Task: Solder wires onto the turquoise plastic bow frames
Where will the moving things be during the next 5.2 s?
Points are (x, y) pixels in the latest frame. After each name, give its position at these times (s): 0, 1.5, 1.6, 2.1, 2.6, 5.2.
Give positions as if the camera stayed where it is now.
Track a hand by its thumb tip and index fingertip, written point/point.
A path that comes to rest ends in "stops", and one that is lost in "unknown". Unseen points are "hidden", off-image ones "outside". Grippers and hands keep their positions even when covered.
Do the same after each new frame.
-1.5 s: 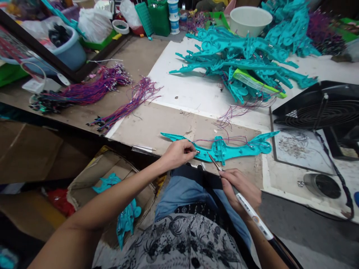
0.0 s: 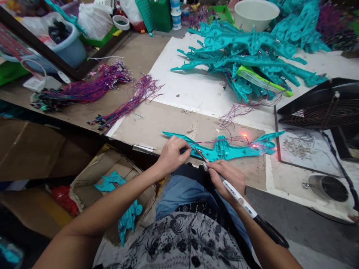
white-handled soldering iron: (233, 191) (226, 161) (225, 161) (224, 183) (225, 201) (277, 157)
left hand: (189, 149)/(189, 152) (179, 170)/(179, 168) (180, 169)/(181, 168) (191, 179)/(192, 177) (204, 190)/(204, 187) unknown
right hand: (212, 170)/(206, 167) (211, 159)/(215, 145) (211, 159)/(215, 145) (207, 172)/(210, 163) (207, 189)/(207, 185) (262, 140)/(262, 134)

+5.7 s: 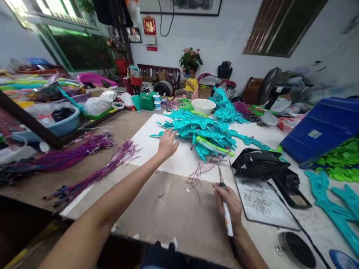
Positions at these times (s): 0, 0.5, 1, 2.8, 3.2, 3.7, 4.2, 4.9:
white-handled soldering iron: (225, 207) (226, 201) (236, 209) (217, 138) (216, 121) (253, 131) (243, 200) (246, 214)
turquoise bow frame with wires: hidden (191, 118) (192, 102) (134, 74) (123, 82) (143, 162) (147, 197) (151, 230)
left hand: (177, 140)/(177, 132) (189, 123)/(190, 118) (184, 108)/(186, 102) (184, 77)/(183, 70) (172, 81)/(174, 74) (176, 166)/(185, 151) unknown
right hand: (217, 191)/(214, 187) (218, 194)/(216, 189) (227, 194)/(226, 188) (203, 130)/(211, 122) (211, 107)/(211, 107) (238, 120)/(236, 117) (232, 189)/(225, 183) (230, 196)/(234, 192)

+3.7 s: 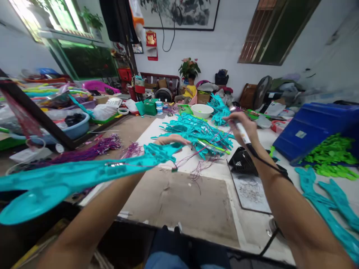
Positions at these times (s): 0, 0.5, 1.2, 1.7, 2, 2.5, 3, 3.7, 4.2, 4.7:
white-handled soldering iron: (241, 130) (236, 187) (239, 198) (243, 194) (243, 199) (242, 188) (229, 176) (240, 180) (238, 186) (257, 199)
turquoise bow frame with wires: (154, 156) (156, 188) (159, 220) (173, 205) (182, 201) stops
right hand: (229, 122)/(228, 119) (227, 179)/(222, 174) (227, 186)/(229, 181) (231, 180)/(234, 176) (231, 186)/(234, 181) (231, 175)/(231, 171) (220, 165)/(220, 162) (227, 168)/(231, 164) (226, 174)/(228, 169) (243, 183)/(246, 178)

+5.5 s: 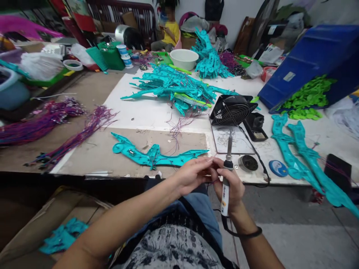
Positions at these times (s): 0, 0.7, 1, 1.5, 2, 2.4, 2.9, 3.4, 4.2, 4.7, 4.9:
white-handled soldering iron: (226, 187) (189, 147) (183, 142) (196, 151) (221, 174) (219, 173) (231, 164) (239, 165) (242, 162) stops
left hand: (216, 158)/(218, 162) (161, 172)/(162, 173) (155, 167)/(158, 168) (147, 170)/(150, 172) (141, 160)/(144, 160) (138, 149)/(138, 146) (205, 153)/(200, 155) (218, 154)/(211, 158) (219, 153)/(216, 155) (226, 150)/(216, 153) (227, 150)/(216, 153)
right hand: (213, 172)/(218, 170) (186, 145)/(177, 142) (180, 139)/(172, 137) (189, 143)/(184, 141) (210, 163)/(207, 161) (210, 167)/(209, 162) (213, 153)/(219, 147) (222, 153)/(230, 149) (225, 152)/(232, 147) stops

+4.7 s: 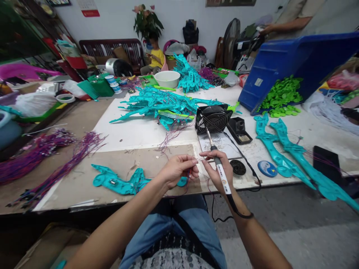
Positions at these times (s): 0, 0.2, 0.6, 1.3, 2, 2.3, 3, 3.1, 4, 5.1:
white-handled soldering iron: (220, 169) (219, 170) (218, 176) (234, 174) (234, 185) (235, 183) (244, 199) (240, 195) (246, 184) (247, 183)
left hand: (201, 161)/(196, 164) (203, 161)/(196, 164) (203, 163)/(199, 167) (215, 168)/(214, 174) (222, 168)/(215, 171) (216, 175)/(218, 179) (215, 171)/(212, 176) (217, 173)/(213, 178) (223, 167)/(223, 169) (221, 162)/(213, 165)
right hand: (203, 161)/(208, 155) (205, 162)/(206, 157) (207, 167)/(203, 163) (222, 160)/(225, 155) (222, 171)/(221, 167) (228, 163)/(230, 160) (226, 182)/(234, 179) (220, 179)/(228, 176) (233, 175)/(244, 167) (231, 172)/(240, 167)

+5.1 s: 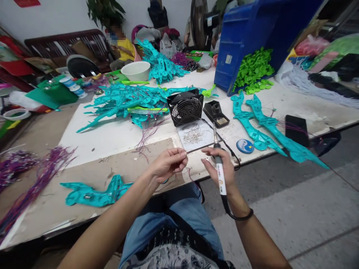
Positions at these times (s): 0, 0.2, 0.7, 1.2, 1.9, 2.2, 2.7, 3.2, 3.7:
white-handled soldering iron: (219, 168) (209, 165) (195, 152) (207, 158) (209, 169) (206, 171) (210, 171) (202, 157) (192, 168)
left hand: (188, 153)/(184, 158) (189, 153)/(185, 158) (184, 144)/(181, 147) (183, 146)/(183, 149) (183, 148)/(184, 150) (183, 148)/(184, 150) (183, 148)/(184, 150) (182, 149)/(183, 151) (168, 162)/(169, 164)
right hand: (205, 160)/(211, 154) (193, 157)/(197, 150) (189, 146)/(187, 143) (197, 151)/(197, 141) (198, 159)/(194, 154) (196, 160)/(191, 155) (199, 160)/(195, 154) (191, 149)/(189, 143) (176, 159)/(178, 152)

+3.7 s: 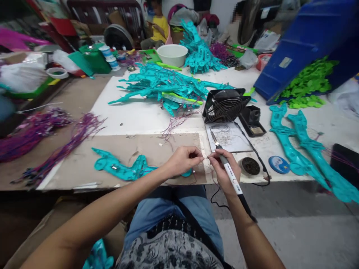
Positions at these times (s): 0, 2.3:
white-handled soldering iron: (229, 172) (145, 197)
right hand: (211, 158)/(215, 151) (136, 194)/(131, 187)

